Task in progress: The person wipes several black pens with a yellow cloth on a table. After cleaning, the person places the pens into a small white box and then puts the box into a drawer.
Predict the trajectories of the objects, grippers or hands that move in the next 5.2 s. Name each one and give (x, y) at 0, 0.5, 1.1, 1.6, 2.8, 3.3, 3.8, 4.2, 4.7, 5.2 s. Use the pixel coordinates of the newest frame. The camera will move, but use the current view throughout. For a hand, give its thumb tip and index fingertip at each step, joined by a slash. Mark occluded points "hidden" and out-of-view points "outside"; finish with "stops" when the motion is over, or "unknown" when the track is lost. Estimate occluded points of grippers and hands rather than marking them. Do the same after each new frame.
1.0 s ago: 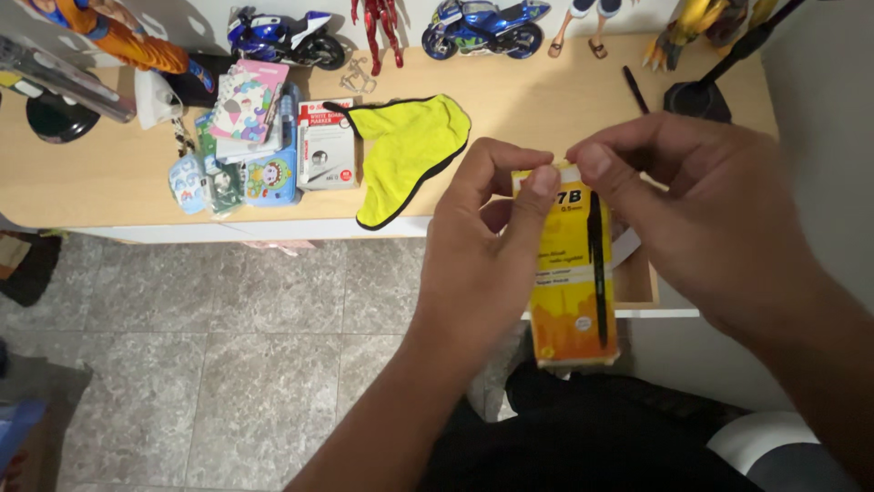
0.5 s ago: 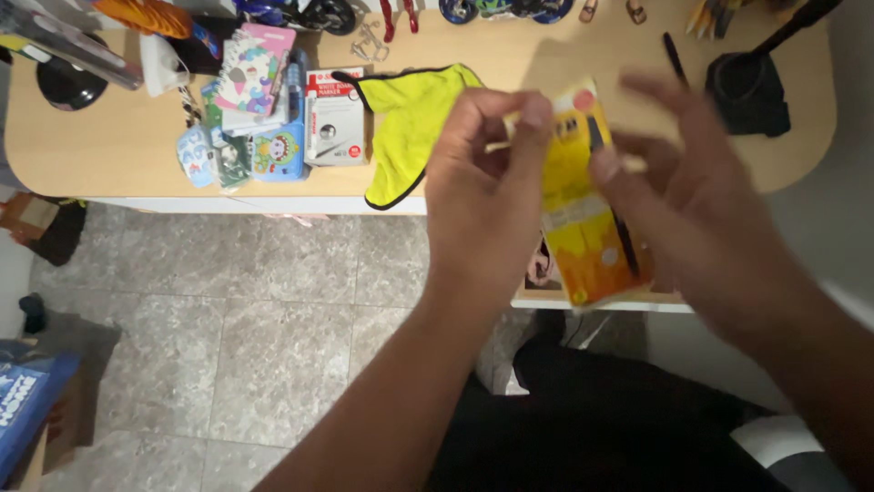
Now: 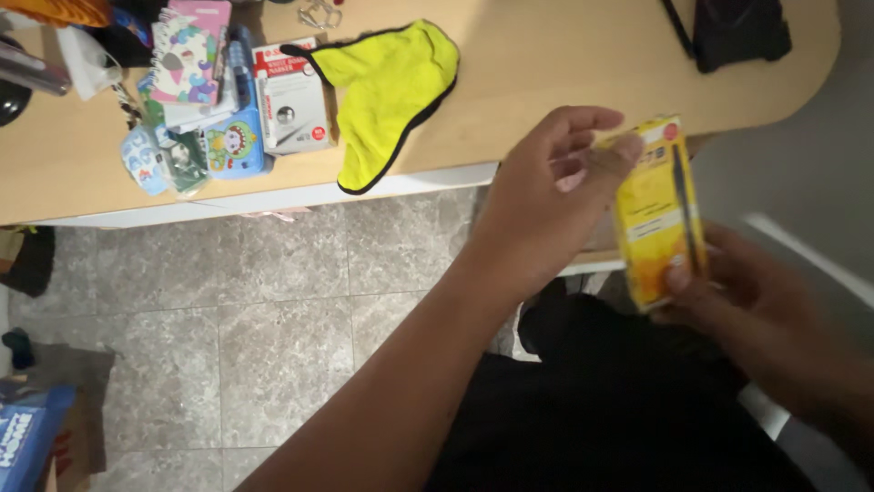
yellow pen box: (657, 216) (626, 201) (625, 202) (634, 229) (634, 229) (634, 229) (636, 210) (624, 206) (624, 218) (626, 211)
wooden drawer with white front: (601, 235) (601, 235) (601, 235) (601, 235) (604, 196) (595, 199) (608, 199) (597, 209) (620, 230) (620, 230)
left hand: (634, 143)/(615, 128) (612, 178)/(596, 142) (664, 151)/(617, 102) (643, 183)/(636, 133) (649, 210)/(607, 142) (524, 176)/(538, 201) (462, 226)/(470, 218) (513, 224)/(521, 199) (563, 232)/(564, 190) (583, 229)/(579, 179)
right hand: (670, 263)/(658, 242) (652, 207)/(646, 214) (630, 199)/(638, 206) (653, 169)/(671, 173) (603, 238)/(620, 233) (622, 248)/(636, 244) (634, 236)/(661, 232) (632, 261)/(644, 259) (624, 266)/(617, 247) (623, 248)/(631, 249)

